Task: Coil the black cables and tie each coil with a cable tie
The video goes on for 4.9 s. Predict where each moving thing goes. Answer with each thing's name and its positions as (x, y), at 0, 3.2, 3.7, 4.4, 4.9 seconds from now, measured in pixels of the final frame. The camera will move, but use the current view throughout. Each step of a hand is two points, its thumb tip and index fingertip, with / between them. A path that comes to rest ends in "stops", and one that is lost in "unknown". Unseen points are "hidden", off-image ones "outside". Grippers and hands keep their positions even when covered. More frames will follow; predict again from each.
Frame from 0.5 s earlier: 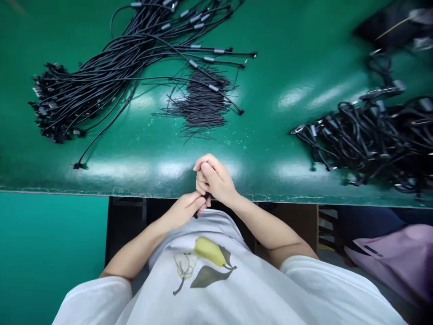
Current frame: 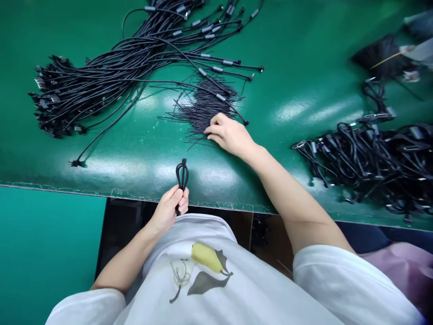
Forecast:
black cable: (181, 183) (184, 198) (202, 198) (204, 186) (202, 194)
left hand: (185, 188)/(184, 197) (183, 211)/(192, 195) (199, 214)/(210, 192) (189, 185)/(191, 161) (198, 205)/(201, 174)
right hand: (210, 133)/(207, 132) (176, 216)/(187, 216) (194, 214)/(191, 190) (202, 184)/(197, 191) (205, 203)/(200, 202)

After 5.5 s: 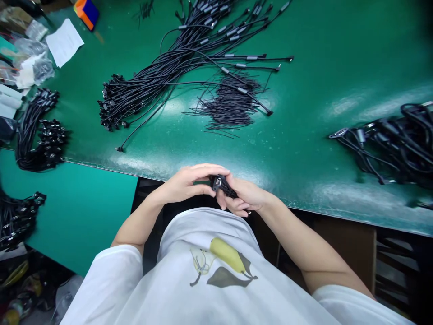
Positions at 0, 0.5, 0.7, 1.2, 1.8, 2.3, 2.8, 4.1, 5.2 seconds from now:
black cable: (224, 187) (223, 168) (220, 166) (380, 119) hidden hidden hidden hidden hidden
black cable: hidden hidden hidden hidden (209, 79) (171, 48) (174, 129) (175, 135) (206, 169)
left hand: (217, 195)/(229, 174) (217, 170)/(222, 154) (221, 169)/(224, 159) (157, 115)/(155, 101) (168, 91)/(171, 81) (68, 44)/(83, 45) (88, 131)/(102, 140) (132, 131)/(144, 133) (196, 169)/(201, 178)
right hand: (225, 172)/(220, 206) (220, 178)/(220, 163) (219, 174)/(222, 172) (359, 123)/(343, 115) (283, 62)/(283, 63) (304, 78)/(299, 81) unknown

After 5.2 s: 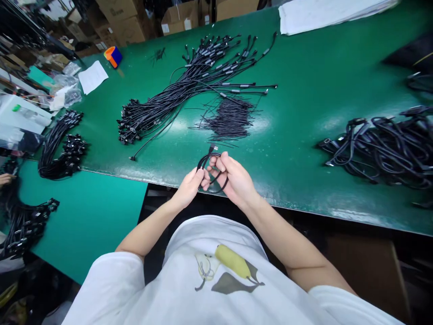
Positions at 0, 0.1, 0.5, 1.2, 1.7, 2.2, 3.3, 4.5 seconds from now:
black cable: (212, 170) (212, 172) (208, 163) (221, 187) (223, 186) (223, 186) (197, 178) (221, 179)
left hand: (204, 168)/(207, 179) (202, 170)/(205, 182) (193, 162)/(204, 173) (219, 192)/(216, 206) (211, 179)/(224, 203) (219, 188)/(218, 208) (197, 182)/(198, 192) (214, 184)/(222, 182)
right hand: (226, 152)/(224, 172) (227, 153)/(222, 172) (226, 158)/(217, 170) (235, 158)/(213, 174) (244, 177)/(219, 176) (229, 170)/(217, 184) (224, 169)/(225, 164) (214, 192)/(215, 190)

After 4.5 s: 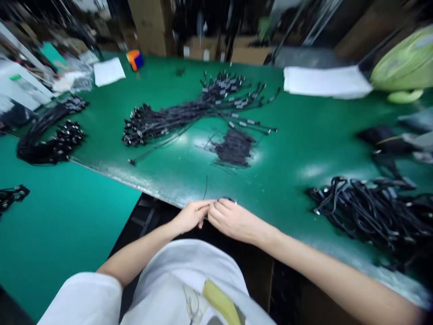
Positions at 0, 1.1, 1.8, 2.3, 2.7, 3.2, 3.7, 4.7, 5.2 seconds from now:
black cable: (220, 202) (212, 196) (223, 193) (215, 189) (215, 188) (287, 190) hidden hidden hidden
black cable: (181, 131) (181, 131) (181, 131) (181, 131) (181, 131) (181, 131) (194, 126) (228, 106) (223, 198)
left hand: (213, 206)/(218, 205) (209, 195)/(214, 196) (223, 217)/(222, 218) (221, 209)/(215, 195) (212, 194)/(213, 189) (172, 161)/(169, 151) (174, 156)/(174, 156) (103, 146)/(114, 150) (198, 211)/(203, 221)
right hand: (212, 215)/(212, 212) (214, 195)/(215, 205) (223, 193)/(224, 204) (220, 198)/(221, 204) (217, 198)/(221, 204) (286, 197)/(289, 197) (302, 172)/(309, 162) unknown

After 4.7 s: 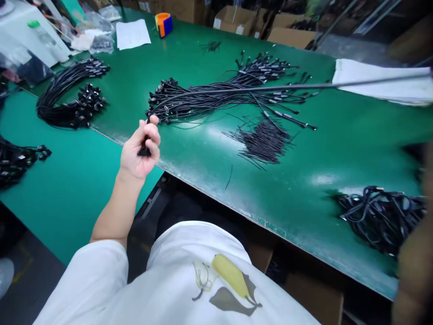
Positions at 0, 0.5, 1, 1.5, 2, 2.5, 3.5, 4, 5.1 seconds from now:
black cable: (291, 88) (252, 191) (215, 147) (232, 179) (238, 186) (238, 198) (209, 182) (220, 186) (229, 188)
left hand: (148, 114)/(158, 120) (245, 199)/(243, 209) (194, 141)/(206, 140) (247, 191)/(246, 193) (246, 187)/(234, 198) (239, 217)/(237, 214) (223, 188)/(217, 196) (231, 189)/(228, 186) (231, 198)/(230, 200)

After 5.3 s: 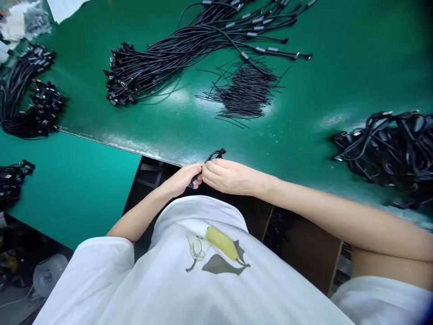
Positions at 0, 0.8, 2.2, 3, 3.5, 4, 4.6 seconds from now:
black cable: (209, 162) (218, 162) (217, 160) (211, 147) (246, 149) hidden hidden
left hand: (207, 170)/(206, 174) (220, 171)/(212, 176) (206, 162)/(214, 183) (224, 156)/(220, 170) (221, 151)/(221, 155) (159, 74)/(162, 73) (147, 83)/(150, 82)
right hand: (205, 176)/(208, 186) (215, 176)/(217, 176) (221, 161)/(223, 173) (216, 159)/(219, 158) (266, 154)/(254, 147) (426, 140)/outside (213, 36)/(214, 45)

